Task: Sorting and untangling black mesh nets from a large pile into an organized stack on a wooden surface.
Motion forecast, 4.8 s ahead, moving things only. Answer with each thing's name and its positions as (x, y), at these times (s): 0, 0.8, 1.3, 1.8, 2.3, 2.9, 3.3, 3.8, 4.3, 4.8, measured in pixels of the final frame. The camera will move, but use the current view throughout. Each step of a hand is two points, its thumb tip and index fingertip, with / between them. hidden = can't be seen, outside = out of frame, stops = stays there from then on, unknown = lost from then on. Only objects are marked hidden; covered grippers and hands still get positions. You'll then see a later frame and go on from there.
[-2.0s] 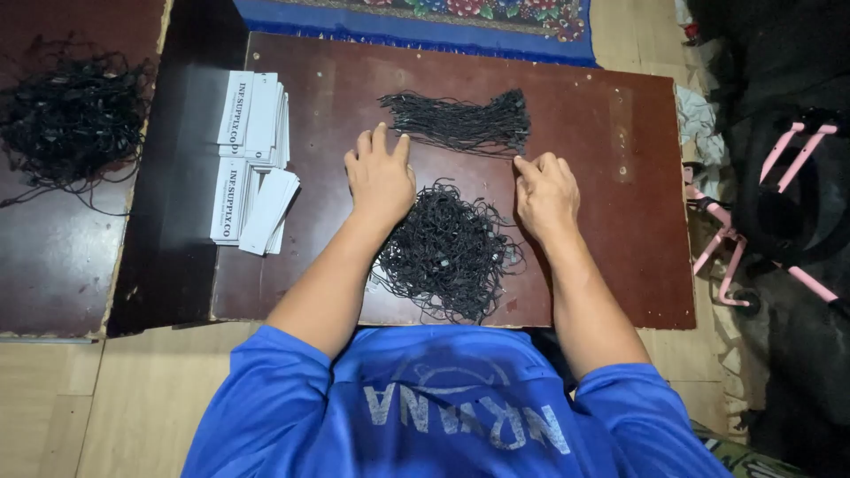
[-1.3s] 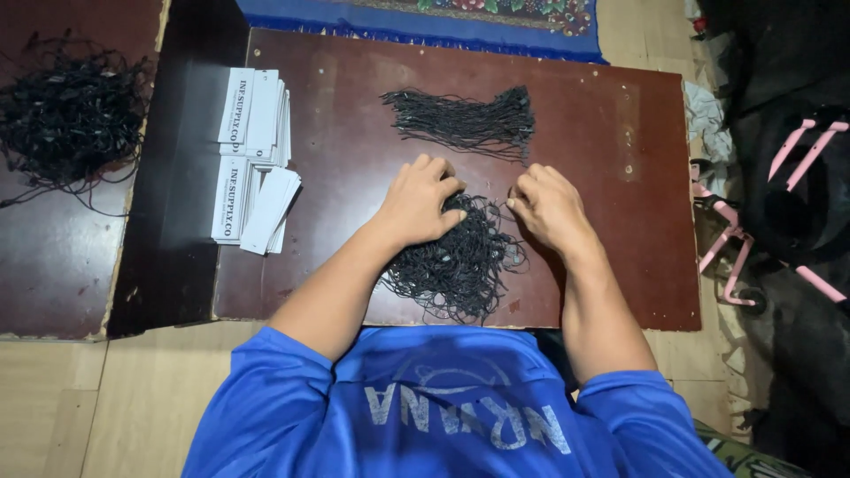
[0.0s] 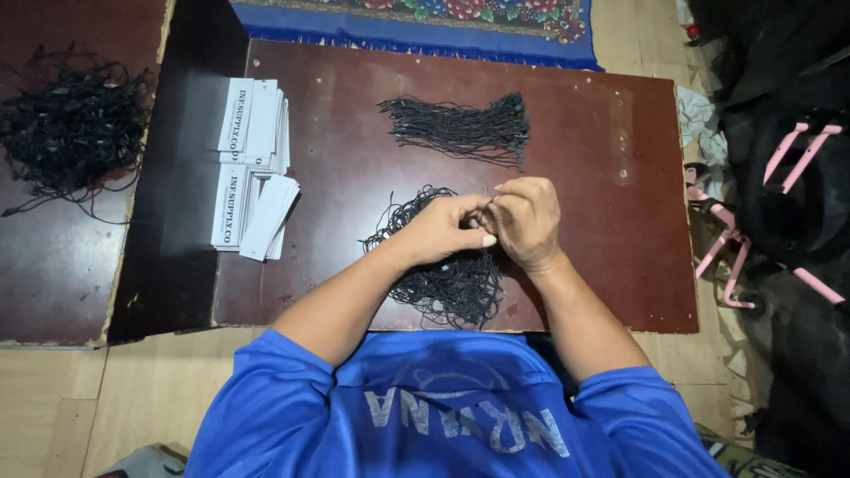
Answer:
thin black string: (481, 212) (464, 166) (467, 173) (468, 169) (470, 168) (471, 161) (473, 158) hidden hidden hidden
left hand: (493, 242)/(502, 216) (409, 163)/(400, 162) (405, 166)/(407, 163) (414, 175)/(418, 165) (457, 191)/(450, 184) (456, 191)/(447, 169) (461, 190)/(459, 172) (457, 191)/(451, 188) (459, 199)/(458, 189) (466, 228)/(461, 213)
right hand: (490, 200)/(496, 200) (525, 172)/(529, 175) (542, 175)/(534, 176) (526, 185)/(521, 175) (497, 194)/(493, 181) (506, 187)/(504, 173) (499, 192)/(491, 175) (478, 209)/(473, 205) (464, 226)/(470, 217) (480, 215)/(484, 213)

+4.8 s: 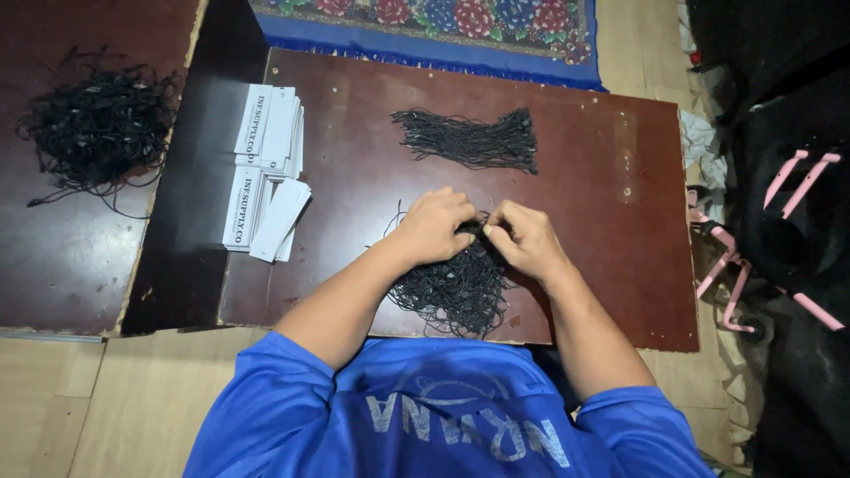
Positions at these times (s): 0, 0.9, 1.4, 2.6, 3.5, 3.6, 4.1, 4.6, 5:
thin black string: (482, 219) (488, 221) (510, 192) (458, 176) (468, 169) (468, 169) (472, 166) hidden hidden
left hand: (473, 239)/(468, 224) (487, 227)/(491, 187) (470, 206)/(480, 211) (398, 176)/(400, 176) (408, 171)/(410, 173) (408, 176)/(410, 167) (419, 175)/(420, 168) (447, 190)/(453, 185) (439, 198)/(434, 195)
right hand: (487, 226)/(491, 224) (489, 225)/(494, 222) (554, 182)/(552, 183) (512, 187)/(503, 179) (532, 194)/(528, 179) (537, 193)/(529, 180) (521, 195)/(520, 181) (480, 205)/(474, 198) (473, 214)/(472, 203)

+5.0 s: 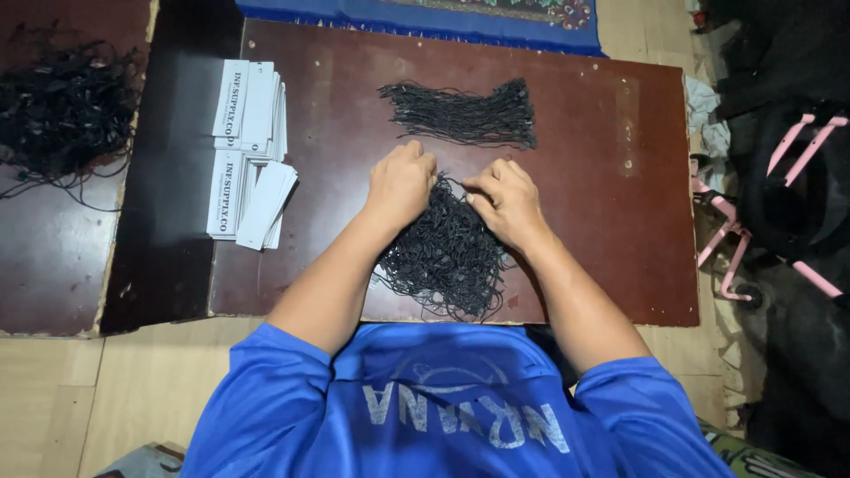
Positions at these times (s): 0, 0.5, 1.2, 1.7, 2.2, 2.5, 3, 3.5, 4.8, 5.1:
thin black string: (452, 181) (454, 186) (468, 192) (478, 192) (500, 157) (480, 148) (465, 161) (470, 157) (466, 146) hidden
left hand: (432, 179)/(426, 176) (440, 173)/(433, 171) (464, 194)/(466, 176) (471, 197)/(477, 176) (441, 165)/(445, 166) (409, 142)/(409, 142) (403, 155)/(397, 154) (403, 161)/(404, 152) (418, 156)/(421, 137) (457, 184)/(460, 173)
right hand: (467, 194)/(466, 184) (471, 193)/(467, 185) (472, 198)/(472, 192) (483, 192)/(481, 192) (567, 151)/(563, 152) (557, 151)/(555, 155) (526, 170)/(526, 165) (543, 169)/(533, 164) (488, 185)/(482, 176) (467, 202)/(474, 198)

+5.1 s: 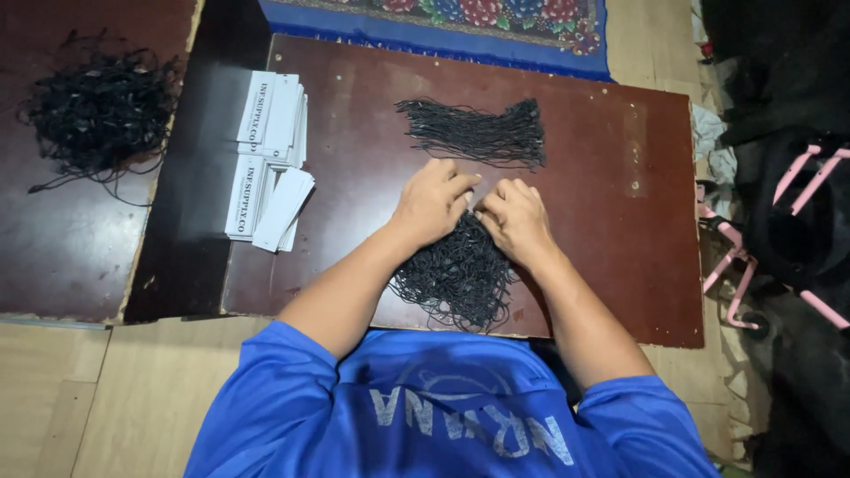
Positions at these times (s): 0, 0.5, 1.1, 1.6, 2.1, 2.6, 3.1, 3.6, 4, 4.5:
thin black string: (473, 206) (482, 210) (497, 210) (490, 210) (502, 198) (492, 167) (482, 165) (477, 172) (485, 174) (488, 165)
left hand: (470, 196)/(473, 186) (490, 225)/(499, 188) (484, 215)/(482, 215) (492, 228)/(502, 202) (482, 210)/(490, 211) (442, 159)/(446, 158) (424, 165)/(412, 164) (414, 168)/(405, 165) (443, 182)/(444, 182) (474, 209)/(467, 183)
right hand: (478, 214)/(486, 211) (490, 210)/(486, 202) (514, 198)/(517, 194) (498, 210)/(496, 211) (520, 191)/(517, 188) (546, 179)/(545, 178) (539, 184)/(541, 181) (539, 184)/(538, 178) (538, 200)/(529, 198) (528, 193)/(520, 184)

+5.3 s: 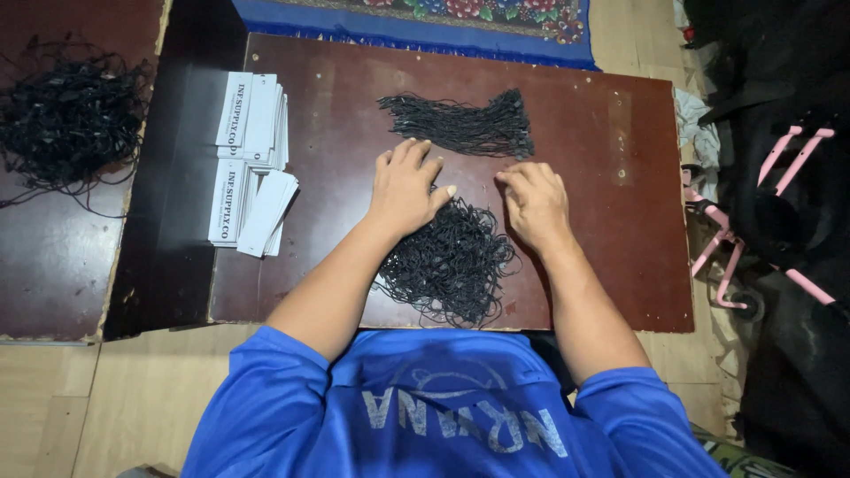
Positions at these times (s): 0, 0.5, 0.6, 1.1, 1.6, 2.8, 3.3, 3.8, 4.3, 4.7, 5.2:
thin black string: hidden hidden hidden hidden hidden (480, 204) (476, 198) (491, 181) (464, 162) stops
left hand: (454, 190)/(440, 164) (448, 183)/(435, 155) (448, 183)/(435, 154) (445, 176)/(443, 156) (447, 182)/(451, 173) (472, 213)/(469, 212) (479, 225)/(470, 209) (464, 199)/(467, 203) (411, 160)/(402, 160) (388, 147)/(389, 142) (410, 180)/(409, 160)
right hand: (510, 189)/(499, 180) (494, 192)/(490, 173) (500, 192)/(496, 176) (496, 192)/(489, 176) (483, 208)/(480, 206) (485, 199)/(485, 194) (484, 203)/(477, 189) (528, 174)/(525, 169) (519, 170)/(519, 164) (530, 166)/(525, 160) (511, 185)/(510, 176)

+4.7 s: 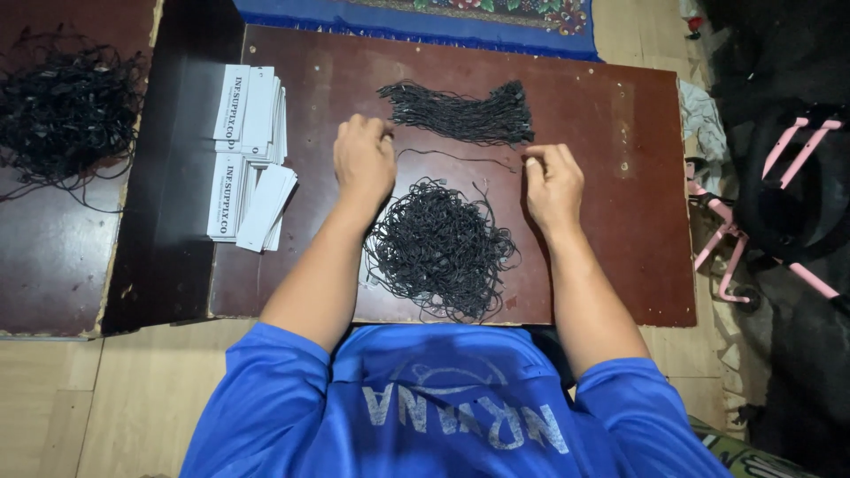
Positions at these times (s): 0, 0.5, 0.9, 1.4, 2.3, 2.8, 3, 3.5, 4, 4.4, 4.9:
left hand: (388, 140)/(389, 135) (411, 174)/(409, 153) (418, 167)/(405, 133) (451, 181)/(442, 151) (403, 128)/(392, 90) (448, 155)/(441, 83) (444, 154)/(439, 85) (442, 135)/(430, 94) (455, 124)/(434, 81) (435, 122)/(425, 99) (428, 123)/(422, 91)
right hand: (531, 159)/(527, 152) (513, 179)/(512, 169) (515, 173)/(516, 154) (496, 183)/(497, 163) (499, 169)/(531, 109) (483, 163)/(489, 92) (482, 158)/(487, 88) (486, 137)/(494, 91) (490, 151)/(494, 89) (495, 131)/(498, 92) (495, 136)/(504, 88)

